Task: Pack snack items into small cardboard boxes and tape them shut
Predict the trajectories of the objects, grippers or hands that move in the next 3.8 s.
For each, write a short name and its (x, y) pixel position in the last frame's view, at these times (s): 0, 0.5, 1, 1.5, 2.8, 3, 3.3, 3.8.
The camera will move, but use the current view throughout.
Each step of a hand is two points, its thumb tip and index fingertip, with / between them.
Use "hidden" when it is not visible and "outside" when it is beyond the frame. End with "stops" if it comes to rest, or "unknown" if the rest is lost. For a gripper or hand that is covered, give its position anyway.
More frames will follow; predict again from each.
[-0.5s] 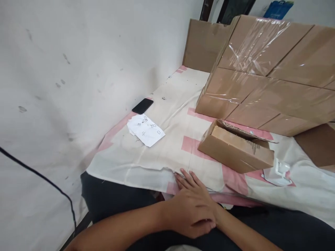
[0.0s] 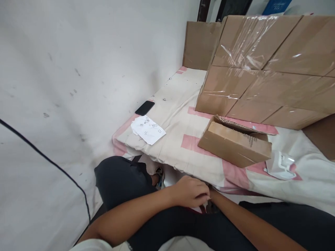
small cardboard box with torn top seam: (236, 142) (236, 142) (236, 142) (238, 143) (236, 145) (233, 143) stops
left hand: (207, 198)/(205, 197) (204, 182)/(201, 183) (201, 157)/(197, 162) (227, 153)/(218, 152) (229, 131)/(222, 121) (222, 131)/(217, 121) (217, 129)/(217, 115) (229, 121)/(219, 118)

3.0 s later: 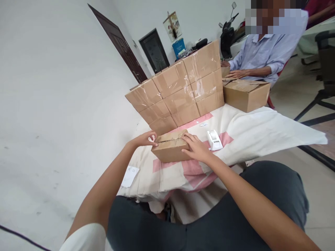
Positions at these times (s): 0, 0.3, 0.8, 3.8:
small cardboard box with torn top seam: (172, 147) (171, 147) (171, 148) (142, 151)
left hand: (157, 146)/(156, 140) (157, 145)/(159, 134) (159, 137)/(161, 135) (136, 194)/(133, 205)
right hand: (183, 150)/(180, 138) (183, 150)/(180, 138) (184, 150)/(180, 138) (138, 165)/(139, 166)

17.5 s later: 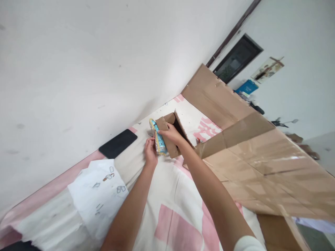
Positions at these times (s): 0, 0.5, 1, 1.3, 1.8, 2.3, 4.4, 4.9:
small cardboard box with notched flaps: (175, 134) (188, 176) outside outside outside outside outside outside
blue snack bag: (159, 138) (166, 152) (173, 166) (180, 166) (196, 173) (255, 225) hidden hidden
right hand: (157, 132)/(157, 125) (169, 201)/(160, 188) outside outside outside outside outside outside

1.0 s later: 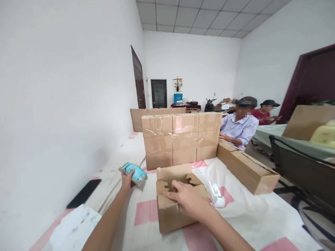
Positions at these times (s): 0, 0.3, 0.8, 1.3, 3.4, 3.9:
blue snack bag: (134, 173) (135, 168) (147, 163) (154, 154) hidden hidden
left hand: (134, 168)/(130, 168) (136, 163)/(130, 160) (148, 159)/(145, 157) (155, 156)/(149, 148) unknown
right hand: (178, 199)/(163, 194) (178, 216)/(166, 206) (179, 217)/(168, 206) (178, 219)/(169, 208) (172, 235)/(167, 222) (173, 234)/(167, 221)

